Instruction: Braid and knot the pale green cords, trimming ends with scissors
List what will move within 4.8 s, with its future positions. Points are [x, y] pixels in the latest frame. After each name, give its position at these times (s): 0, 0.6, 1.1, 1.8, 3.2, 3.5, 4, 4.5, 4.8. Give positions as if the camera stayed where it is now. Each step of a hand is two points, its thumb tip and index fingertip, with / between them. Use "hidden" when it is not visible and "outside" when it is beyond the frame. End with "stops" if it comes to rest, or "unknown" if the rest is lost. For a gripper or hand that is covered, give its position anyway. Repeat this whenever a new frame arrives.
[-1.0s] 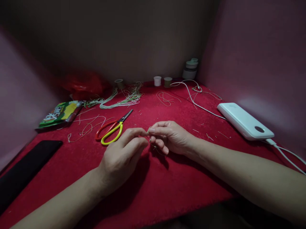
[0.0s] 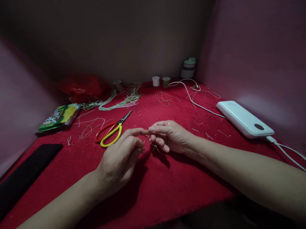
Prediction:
left hand: [138, 146]/[144, 153] [138, 146]/[144, 152] [139, 150]/[145, 156] [142, 154]/[145, 160] [149, 140]/[146, 142] [150, 138]/[148, 145] [153, 143]/[154, 150] [149, 141]/[146, 146] [142, 137]/[138, 140]
right hand: [149, 129]/[151, 134] [148, 130]/[149, 135] [148, 130]/[150, 136] [147, 129]/[149, 134] [146, 134]/[147, 139] [145, 133]/[147, 137] [144, 135]/[146, 139] [144, 133]/[148, 138] [146, 130]/[150, 135]

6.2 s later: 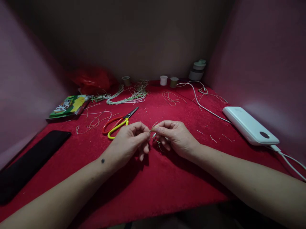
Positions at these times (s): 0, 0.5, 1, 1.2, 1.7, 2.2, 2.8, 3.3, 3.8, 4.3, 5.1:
small knotted pale green cord piece: [153, 132] [152, 131] [152, 133] [151, 135] [153, 136] [153, 135] [157, 134] [153, 136] [152, 136] [152, 136] [159, 136]
left hand: [153, 135]/[150, 136] [147, 138]/[147, 136] [148, 140]/[148, 139] [151, 136]/[148, 138] [154, 135]/[155, 134] [152, 133]/[152, 135] [157, 134]/[159, 136] [154, 134]/[149, 135] [153, 132]/[149, 138] [153, 134]/[149, 136] [156, 135]/[158, 133]
right hand: [153, 128]/[155, 133] [154, 127]/[156, 131] [152, 131]/[155, 135] [150, 134]/[155, 138] [151, 133]/[155, 139] [152, 135]/[155, 142] [157, 143]/[156, 146] [151, 137]/[156, 144] [152, 134]/[155, 143] [152, 135]/[155, 141] [155, 146]/[156, 148]

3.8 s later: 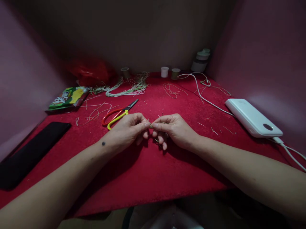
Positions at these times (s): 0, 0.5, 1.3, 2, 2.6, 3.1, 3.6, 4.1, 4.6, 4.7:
small knotted pale green cord piece: [152, 127] [151, 127] [158, 127] [150, 130] [152, 124] stops
left hand: [153, 123]/[148, 129] [152, 125]/[148, 127] [155, 126]/[157, 123] [153, 119]/[149, 120] [147, 122]/[146, 124] [148, 125]/[148, 131] [148, 127]/[151, 129] [148, 130]/[154, 129] [149, 130]/[152, 135] [147, 129]/[151, 133]
right hand: [152, 125]/[154, 134] [152, 126]/[154, 131] [154, 137]/[155, 139] [151, 138]/[154, 140] [156, 124]/[157, 127] [153, 125]/[155, 128] [150, 125]/[155, 130] stops

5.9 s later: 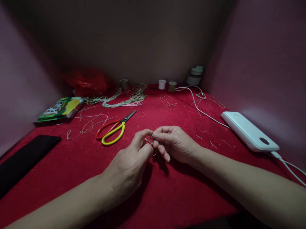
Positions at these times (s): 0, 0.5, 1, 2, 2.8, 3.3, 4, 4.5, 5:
small knotted pale green cord piece: [153, 139] [153, 140] [153, 139] [149, 142] [151, 143] [151, 141] [156, 142] [151, 145] [150, 146]
right hand: [153, 135]/[156, 140] [153, 134]/[155, 140] [153, 133]/[155, 137] [149, 141]/[153, 145] [148, 147]/[153, 152] [153, 152]/[154, 155] [156, 154]/[154, 158] [153, 148]/[153, 151] [152, 147]/[153, 149]

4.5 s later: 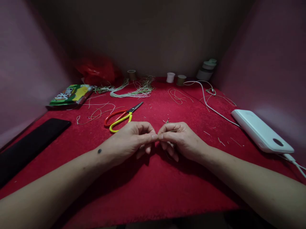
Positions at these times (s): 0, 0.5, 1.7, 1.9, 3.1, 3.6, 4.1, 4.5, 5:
small knotted pale green cord piece: [159, 135] [157, 136] [165, 133] [168, 134] [159, 130] [159, 130] [158, 131] [159, 133] [159, 134]
left hand: [162, 135]/[155, 142] [158, 135]/[152, 140] [162, 135]/[165, 135] [164, 139]/[169, 141] [156, 131]/[156, 135] [155, 131]/[156, 136] [157, 132]/[158, 136] [157, 134]/[159, 135] [159, 133]/[160, 137]
right hand: [160, 138]/[160, 141] [159, 137]/[160, 139] [161, 147]/[156, 146] [163, 151]/[160, 151] [160, 130]/[163, 134] [160, 129]/[164, 135] [159, 130]/[162, 136] [157, 130]/[161, 138] [156, 134]/[161, 138]

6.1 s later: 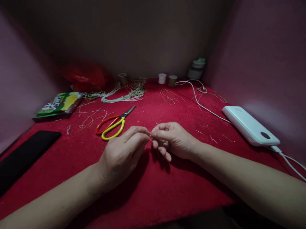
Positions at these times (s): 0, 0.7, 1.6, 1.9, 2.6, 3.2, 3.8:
left hand: [145, 140]/[150, 143] [143, 138]/[147, 138] [150, 135]/[151, 134] [149, 138]/[153, 133] [156, 138]/[155, 131] [154, 141]/[156, 132] [151, 137]/[146, 139]

